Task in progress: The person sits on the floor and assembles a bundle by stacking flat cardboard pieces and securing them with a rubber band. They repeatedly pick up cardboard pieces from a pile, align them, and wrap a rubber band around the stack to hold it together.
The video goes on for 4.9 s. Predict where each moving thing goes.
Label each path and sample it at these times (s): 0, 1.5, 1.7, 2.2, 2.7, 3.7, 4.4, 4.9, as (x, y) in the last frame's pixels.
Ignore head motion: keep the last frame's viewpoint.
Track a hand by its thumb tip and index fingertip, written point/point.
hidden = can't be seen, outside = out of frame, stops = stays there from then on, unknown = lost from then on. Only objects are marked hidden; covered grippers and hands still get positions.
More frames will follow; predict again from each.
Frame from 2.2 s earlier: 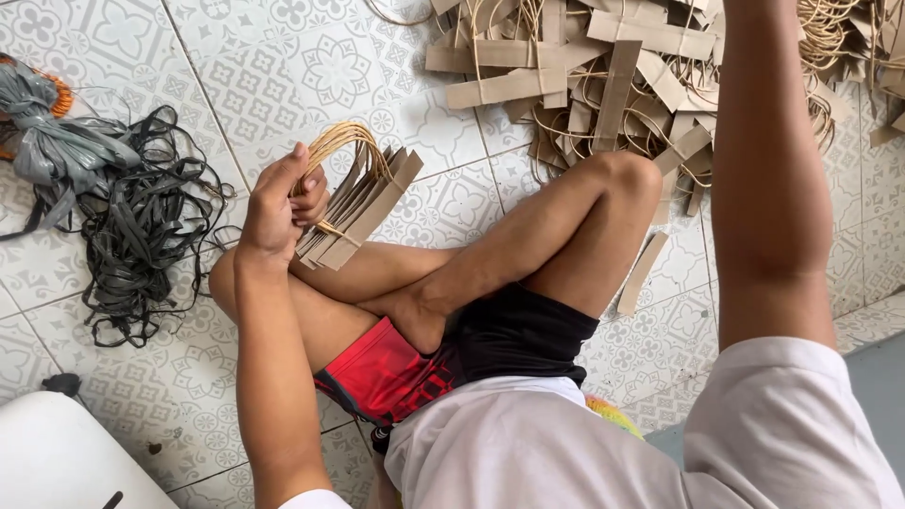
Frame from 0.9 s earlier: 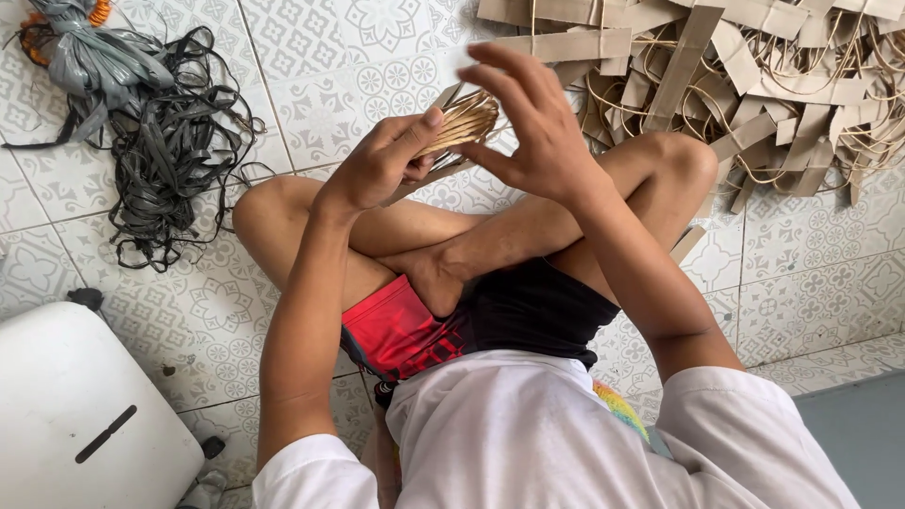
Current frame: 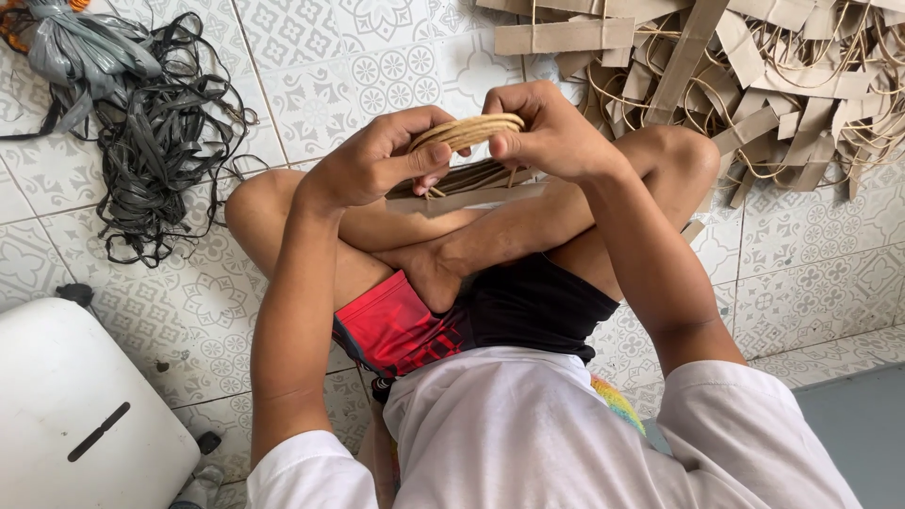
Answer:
bundle of paper bag handles: (464, 158) (432, 131) (431, 124) (470, 120) (486, 117) (468, 94) (381, 109) (341, 96)
left hand: (450, 152)/(462, 154) (431, 124)/(414, 158) (439, 129)/(414, 159) (450, 138)/(459, 179) (471, 160)/(444, 184) (461, 125)/(457, 137) (321, 52)/(324, 104) (285, 36)/(289, 87)
right hand: (491, 146)/(495, 149) (454, 148)/(512, 51) (441, 131)/(481, 58) (451, 105)/(516, 55) (466, 96)/(589, 39) (451, 122)/(510, 53) (518, 8)/(503, 13) unknown

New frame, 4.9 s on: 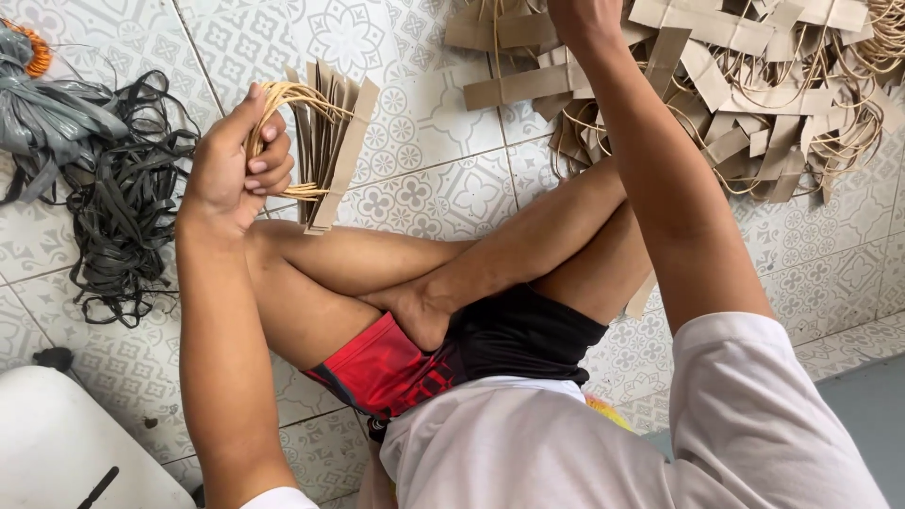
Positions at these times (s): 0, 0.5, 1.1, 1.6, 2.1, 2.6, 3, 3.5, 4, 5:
bundle of paper bag handles: (320, 141) (331, 114) (344, 129) (345, 143) (394, 168) (319, 132) (279, 136) (304, 131) (318, 133) (297, 159)
cardboard strip with twine handle: hidden (590, 83) (524, 133) (453, 256) (365, 240) (321, 197) (301, 189) (315, 190) (324, 172) hidden
cardboard strip with twine handle: hidden hidden hidden (434, 99) (434, 99) (434, 99) (436, 108) (443, 114) (486, 104) (464, 177)
left hand: (258, 89)/(266, 138) (276, 76)/(291, 133) (316, 94)/(334, 145) (351, 114)/(349, 156) (390, 170)/(385, 218) (279, 97)/(281, 138) (221, 103)/(226, 152) (249, 92)/(226, 120) (270, 96)/(262, 105) (404, 149)/(407, 129)

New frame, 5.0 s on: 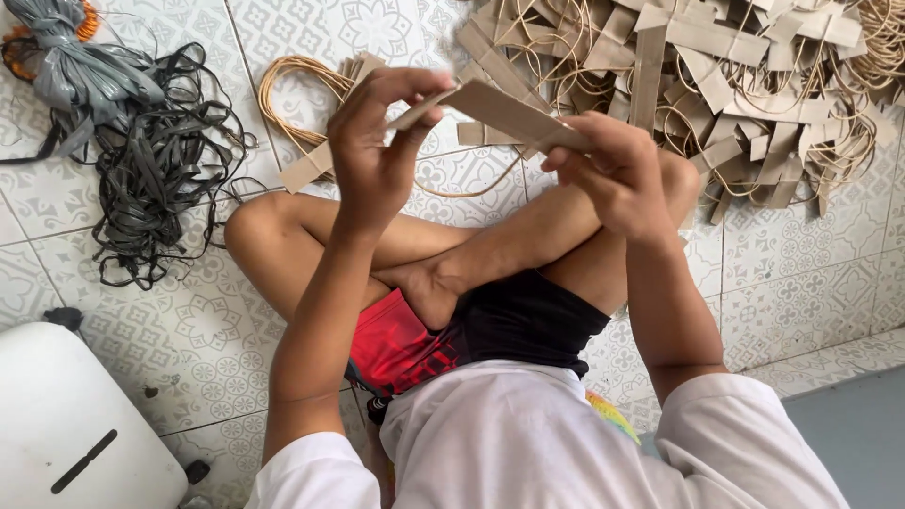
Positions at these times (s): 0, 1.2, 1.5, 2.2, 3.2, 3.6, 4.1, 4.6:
cardboard strip with twine handle: (495, 120) (505, 185) (504, 193) (512, 188) (500, 204) (355, 151) (348, 141) (373, 144)
left hand: (437, 104)/(441, 87) (431, 178)/(412, 152) (427, 162)/(401, 138) (415, 173)/(391, 149) (466, 222)/(469, 212) (389, 161)/(375, 172) (378, 147)/(371, 153) (398, 155)/(389, 145)
right hand: (551, 159)/(551, 131) (582, 140)/(572, 138) (588, 173)/(584, 175) (598, 147)/(593, 143) (508, 184)/(506, 133) (436, 138)/(433, 109) (398, 157)/(404, 143) (419, 165)/(430, 145)

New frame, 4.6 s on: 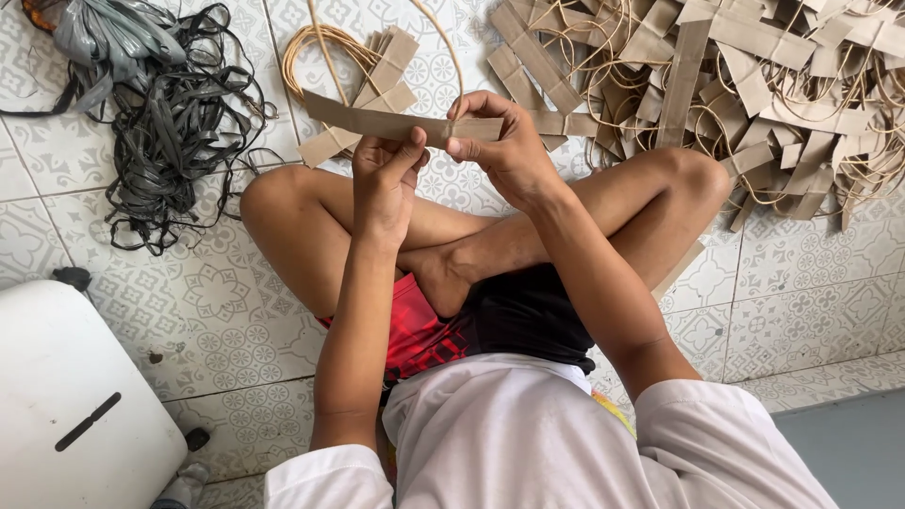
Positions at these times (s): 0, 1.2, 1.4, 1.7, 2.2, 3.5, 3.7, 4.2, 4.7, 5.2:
bundle of paper bag handles: (356, 82) (356, 82) (356, 82) (356, 82) (357, 83) (357, 79) (375, 74) (399, 102) (492, 159) (478, 185)
cardboard strip with twine handle: (399, 119) (358, 123) (356, 124) (355, 120) (377, 108) hidden hidden hidden hidden hidden
left hand: (420, 133)/(410, 122) (329, 137)/(311, 142) (314, 101)/(288, 103) (323, 74)/(294, 2) (327, 55)/(333, 20) (313, 59)/(299, 51) (328, 68)/(317, 47) (422, 97)/(399, 23) (498, 160)/(485, 96) (442, 118)/(432, 65)
right hand: (442, 145)/(454, 124) (400, 94)/(426, 66) (403, 104)/(415, 109) (397, 99)/(403, 110) (410, 77)/(412, 84) (400, 73)/(422, 61) (415, 72)/(435, 59) (486, 87)/(485, 74) (437, 209)/(451, 197) (463, 208)/(461, 217)

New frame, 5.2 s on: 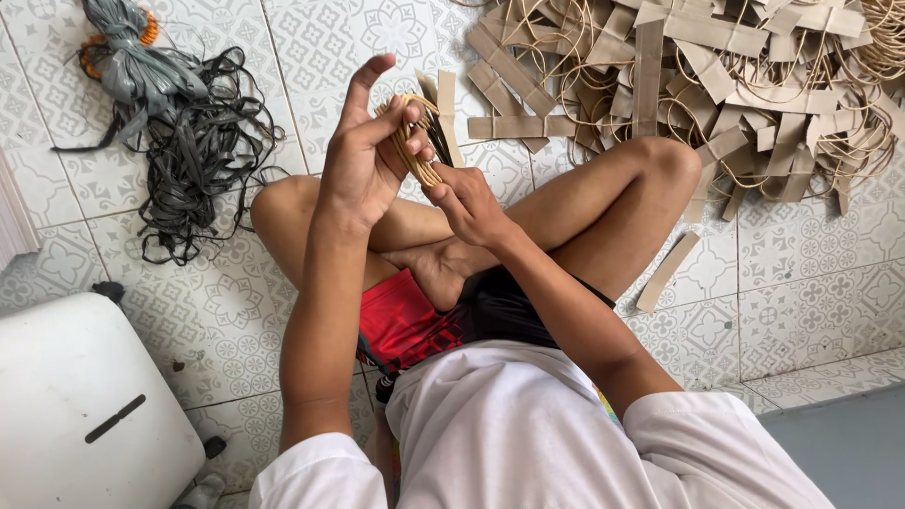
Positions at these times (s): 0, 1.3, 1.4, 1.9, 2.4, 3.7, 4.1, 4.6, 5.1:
bundle of paper bag handles: (421, 134) (445, 140) (448, 136) (451, 169) (453, 178) (399, 117) (432, 122) (436, 152) (456, 189)
cardboard strip with twine handle: hidden hidden hidden hidden hidden (520, 45) (466, 203) (432, 211) hidden
left hand: (408, 104)/(397, 61) (422, 153)/(436, 84) (426, 139)/(431, 120) (404, 109)/(405, 159) (410, 128)/(399, 170) (320, 78)/(329, 123) (372, 75)/(373, 132) (392, 97)/(395, 152) (424, 114)/(441, 170)
right hand: (436, 185)/(440, 200) (452, 113)/(461, 125) (455, 104)/(464, 116) (491, 121)/(512, 148) (483, 117)/(490, 164) outside/(599, 6) (465, 84)/(463, 79) (439, 131)/(450, 71) (470, 135)/(477, 163)

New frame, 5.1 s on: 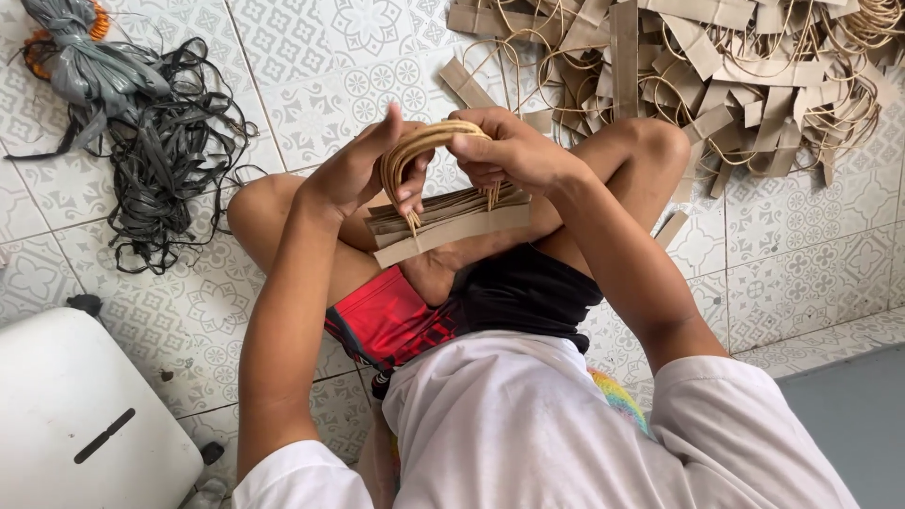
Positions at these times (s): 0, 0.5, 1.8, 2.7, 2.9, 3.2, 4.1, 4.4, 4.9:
bundle of paper bag handles: (444, 191) (445, 187) (389, 151) (360, 142) (348, 140) (327, 137) (430, 198) (439, 221) (464, 268)
cardboard strip with twine handle: (467, 82) (467, 82) (490, 67) (450, 66) (450, 66) (454, 70) (446, 242) (440, 263) hidden
left hand: (405, 110)/(426, 168) (420, 118)/(418, 164) (308, 102)/(319, 145) (268, 99)/(284, 144) (253, 99)/(271, 144) (219, 93)/(243, 140) (422, 137)/(416, 184) (439, 165)/(427, 200) (448, 208)/(441, 238)
right hand: (455, 130)/(464, 159) (445, 108)/(469, 149) (538, 33)/(532, 28) (477, 2)/outside (503, 2)/outside (489, 1)/(488, 1) (457, 164)/(455, 152) (461, 191)/(470, 148) (474, 236)/(481, 236)

